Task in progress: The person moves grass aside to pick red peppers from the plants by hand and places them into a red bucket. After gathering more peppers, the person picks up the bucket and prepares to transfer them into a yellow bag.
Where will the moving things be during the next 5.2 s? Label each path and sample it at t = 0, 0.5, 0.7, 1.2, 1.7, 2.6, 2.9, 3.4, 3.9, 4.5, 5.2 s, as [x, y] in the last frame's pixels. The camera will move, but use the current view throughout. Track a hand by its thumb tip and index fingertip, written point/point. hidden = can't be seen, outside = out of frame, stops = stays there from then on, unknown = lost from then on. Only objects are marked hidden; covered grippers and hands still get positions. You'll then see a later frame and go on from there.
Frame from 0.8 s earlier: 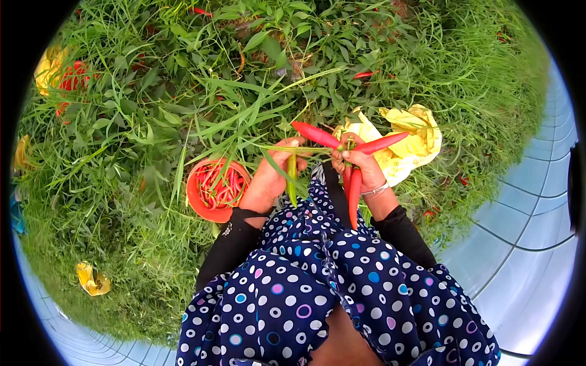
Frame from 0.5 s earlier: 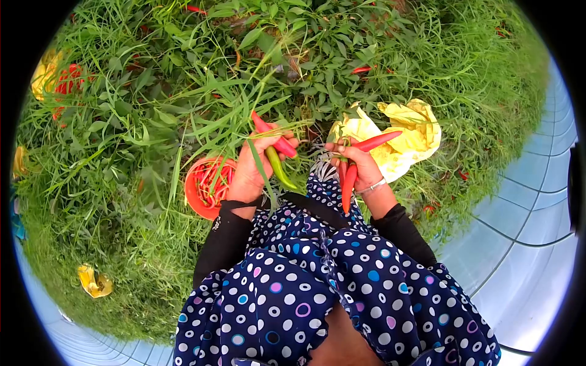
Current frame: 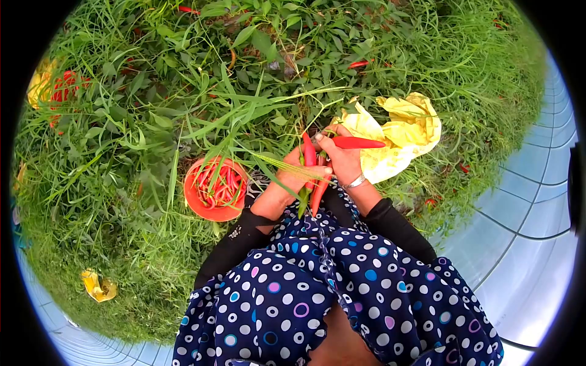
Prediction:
handful of red and green peppers: [309, 169] [293, 169] [295, 166] [300, 177] [291, 172] [237, 196] [249, 194] [229, 211] [213, 193] hidden hidden
sprig of red peppers: [341, 146] [327, 140] [305, 161] [336, 158] [350, 131] [273, 173] [255, 194] hidden hidden hidden hidden
red bucket: [216, 188] [216, 188] [216, 188] [216, 188] [216, 188] [216, 188] [216, 188] [216, 188] [215, 189] [225, 180] [217, 182]
yellow bag: [392, 136] [392, 136] [392, 136] [392, 136] [392, 136] [392, 136] [392, 136] [392, 136] [392, 136] [383, 142] [389, 121]
left hand: [329, 168]/[324, 146] [306, 160]/[299, 141] [311, 160]/[300, 145] [311, 183]/[312, 166] [304, 174]/[307, 158] [232, 188]/[238, 175] [241, 189]/[246, 175] [223, 205]/[230, 194] [202, 210]/[205, 213] [251, 199]/[250, 198] [332, 152]/[321, 145]
right hand: [320, 136]/[323, 135] [314, 164]/[317, 154] [305, 184]/[307, 168] [316, 135]/[309, 128] [350, 107]/[339, 109] [266, 144]/[258, 150] [241, 168]/[237, 166] [275, 144]/[275, 139] [323, 158]/[325, 152] [408, 152]/[413, 150] [392, 144]/[392, 145]

